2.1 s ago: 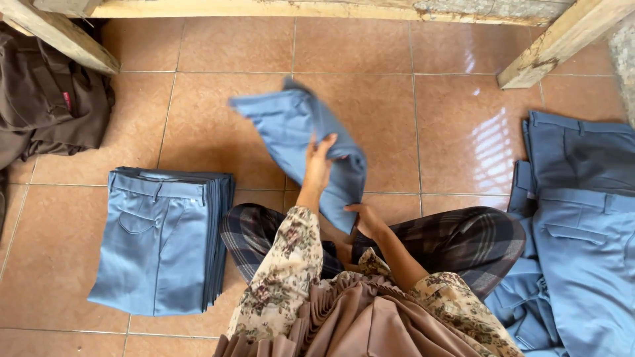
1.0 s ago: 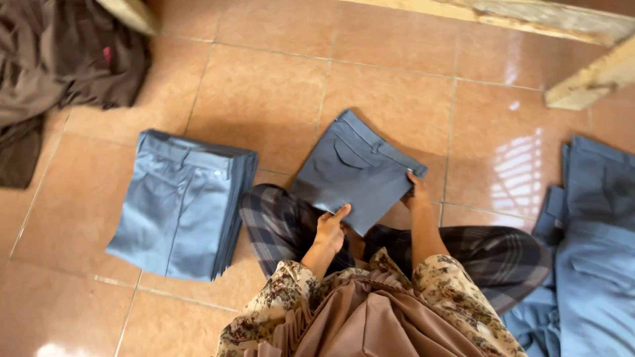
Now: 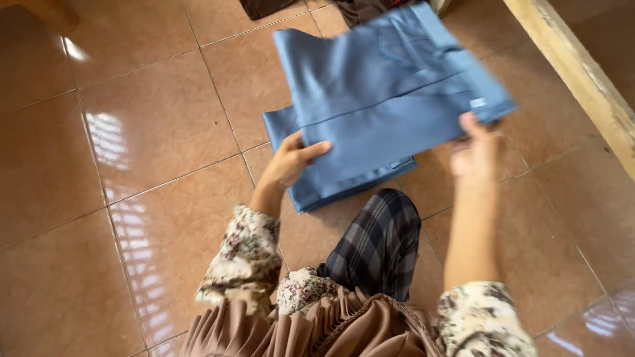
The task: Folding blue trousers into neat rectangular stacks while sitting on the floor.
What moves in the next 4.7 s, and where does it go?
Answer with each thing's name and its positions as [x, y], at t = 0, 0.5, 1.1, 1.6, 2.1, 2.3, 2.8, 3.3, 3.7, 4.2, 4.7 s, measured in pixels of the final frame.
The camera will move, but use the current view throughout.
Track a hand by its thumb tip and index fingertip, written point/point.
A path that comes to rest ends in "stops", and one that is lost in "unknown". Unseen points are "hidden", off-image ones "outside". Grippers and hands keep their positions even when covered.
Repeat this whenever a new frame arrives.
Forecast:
blue trousers: [387, 99] [332, 143] [330, 136] stops
left hand: [329, 150]/[327, 138] [291, 185]/[277, 169] [280, 180]/[262, 167] [372, 155]/[364, 130] [419, 160]/[418, 135] [473, 191]/[481, 167] [564, 310]/[583, 293] outside outside outside outside
right hand: [466, 118]/[491, 106] [380, 159]/[409, 152] [387, 164]/[416, 152] [380, 155]/[388, 131] [424, 165]/[436, 144] [474, 200]/[496, 183] [571, 330]/[608, 337] outside outside outside outside

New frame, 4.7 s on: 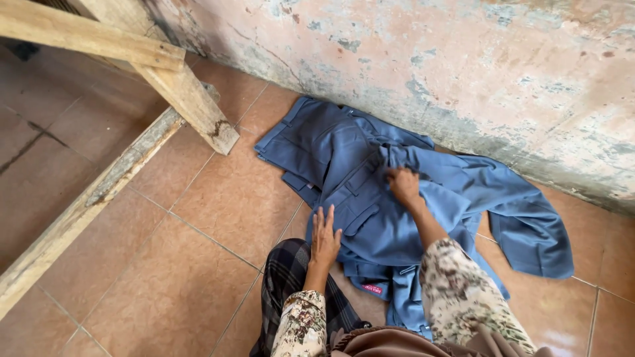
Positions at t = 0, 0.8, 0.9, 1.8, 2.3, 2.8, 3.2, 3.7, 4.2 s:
blue trousers: [402, 208] [390, 205] [383, 205] [361, 215] [347, 181] [345, 193] [347, 196] [353, 200] [344, 204]
left hand: [340, 232]/[332, 206] [332, 227]/[335, 217] [331, 224]/[331, 215] [273, 185]/[273, 177] [215, 183]/[214, 171] [221, 189]/[218, 174] [216, 195]/[214, 179] [217, 195]/[217, 180] [205, 197]/[204, 183]
right hand: [387, 180]/[385, 173] [383, 159]/[395, 153] [374, 161]/[383, 158] [349, 180]/[343, 184] [359, 150]/[367, 150] [319, 165]/[315, 160] [252, 228]/[248, 217] [250, 234]/[256, 220] [247, 236]/[254, 229]

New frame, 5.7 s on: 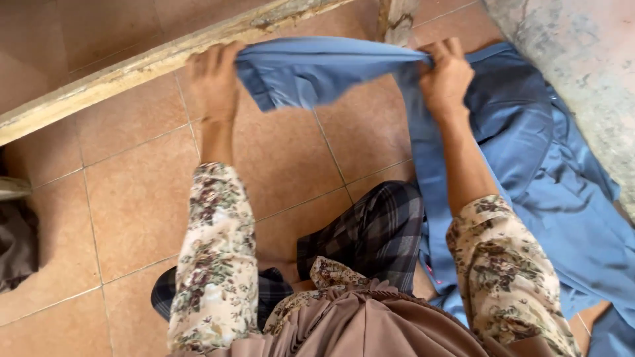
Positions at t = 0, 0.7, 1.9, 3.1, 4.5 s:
blue trousers: [412, 84] [352, 174] [256, 194] [242, 220] [275, 205]
left hand: [228, 56]/[242, 45] [278, 206]/[287, 229] [140, 236]/[159, 232] [274, 243]/[275, 239] [342, 235]/[336, 206]
right hand: [421, 67]/[422, 55] [309, 208]/[308, 205] [319, 171]/[314, 170] [356, 197]/[363, 191] [373, 152]/[372, 142]

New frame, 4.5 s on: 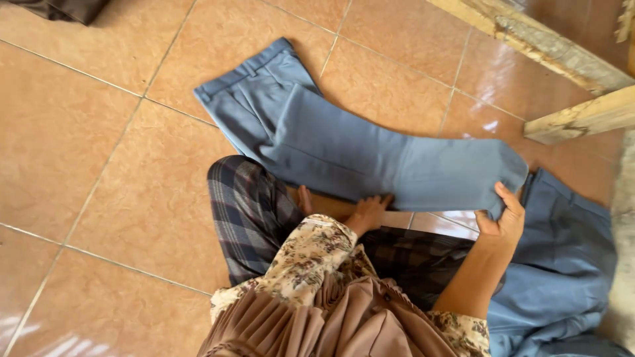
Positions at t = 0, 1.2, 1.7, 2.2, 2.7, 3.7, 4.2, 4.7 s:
blue trousers: [352, 154] [312, 140] [353, 143] [331, 146] [340, 150] [345, 154] stops
left hand: [375, 220]/[389, 194] [315, 178]/[313, 157] [345, 193]/[347, 166] [373, 213]/[363, 205] [310, 161]/[306, 159] [315, 176]/[308, 146] [328, 182]/[305, 146] [321, 168]/[300, 147]
right hand: [498, 187]/[501, 178] [399, 195]/[410, 197] [443, 168]/[454, 158] [337, 142]/[350, 123] [337, 192]/[353, 175] [315, 153]/[318, 136] [370, 146]/[383, 132] [351, 189]/[371, 177]

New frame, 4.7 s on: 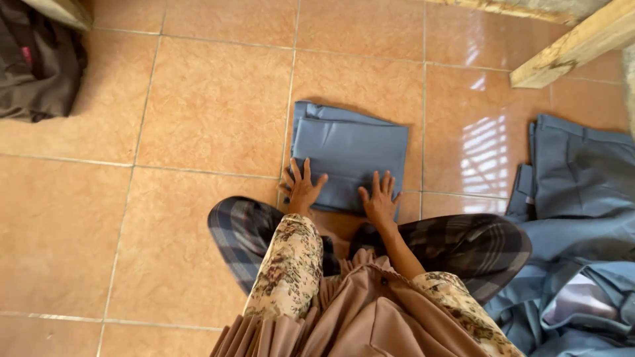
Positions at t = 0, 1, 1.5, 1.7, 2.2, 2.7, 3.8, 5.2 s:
blue trousers: [349, 159] [306, 167] [342, 161] [341, 160] [332, 165] [299, 159] [134, 260] [131, 214]
left hand: [326, 178]/[301, 161] [310, 154]/[286, 141] [343, 212]/[336, 233] [331, 203]/[307, 212] [325, 210]/[309, 200] [237, 209]/[234, 196] [174, 321]/[153, 325] [306, 117]/[287, 100]
right hand: [361, 192]/[378, 175] [329, 211]/[335, 200] [351, 195]/[347, 202] [351, 192]/[348, 197] [383, 161]/[390, 168] [349, 119]/[348, 107] [183, 207]/[184, 190] [338, 125]/[349, 108]

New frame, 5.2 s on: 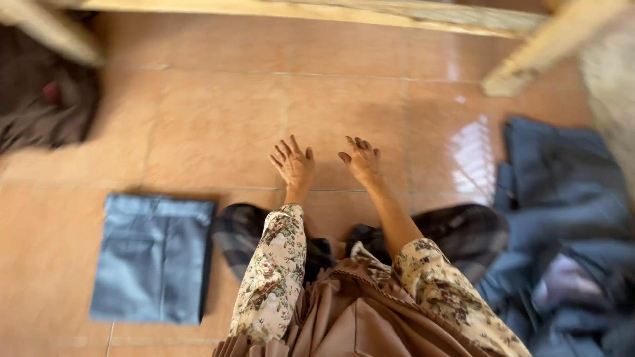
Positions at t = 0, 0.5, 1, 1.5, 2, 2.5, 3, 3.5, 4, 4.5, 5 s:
blue trousers: hidden hidden outside outside outside outside outside [633, 297] outside [598, 303] outside
left hand: [309, 149]/[291, 136] [482, 164]/[484, 137] [534, 266]/[547, 254] [543, 242]/[538, 236] [536, 233]/[533, 230] [540, 237]/[580, 222] [527, 229]/[542, 225] [494, 202]/[510, 198] [519, 209]/[539, 209] [499, 206]/[513, 208] [561, 195]/[576, 193]
right hand: [340, 153]/[348, 137] [507, 179]/[524, 168] [634, 325]/outside [577, 291]/[607, 277] [602, 255]/[625, 245] [577, 254]/[574, 250] outside [634, 259]/outside outside [560, 260]/[563, 262] [626, 222]/[630, 212]

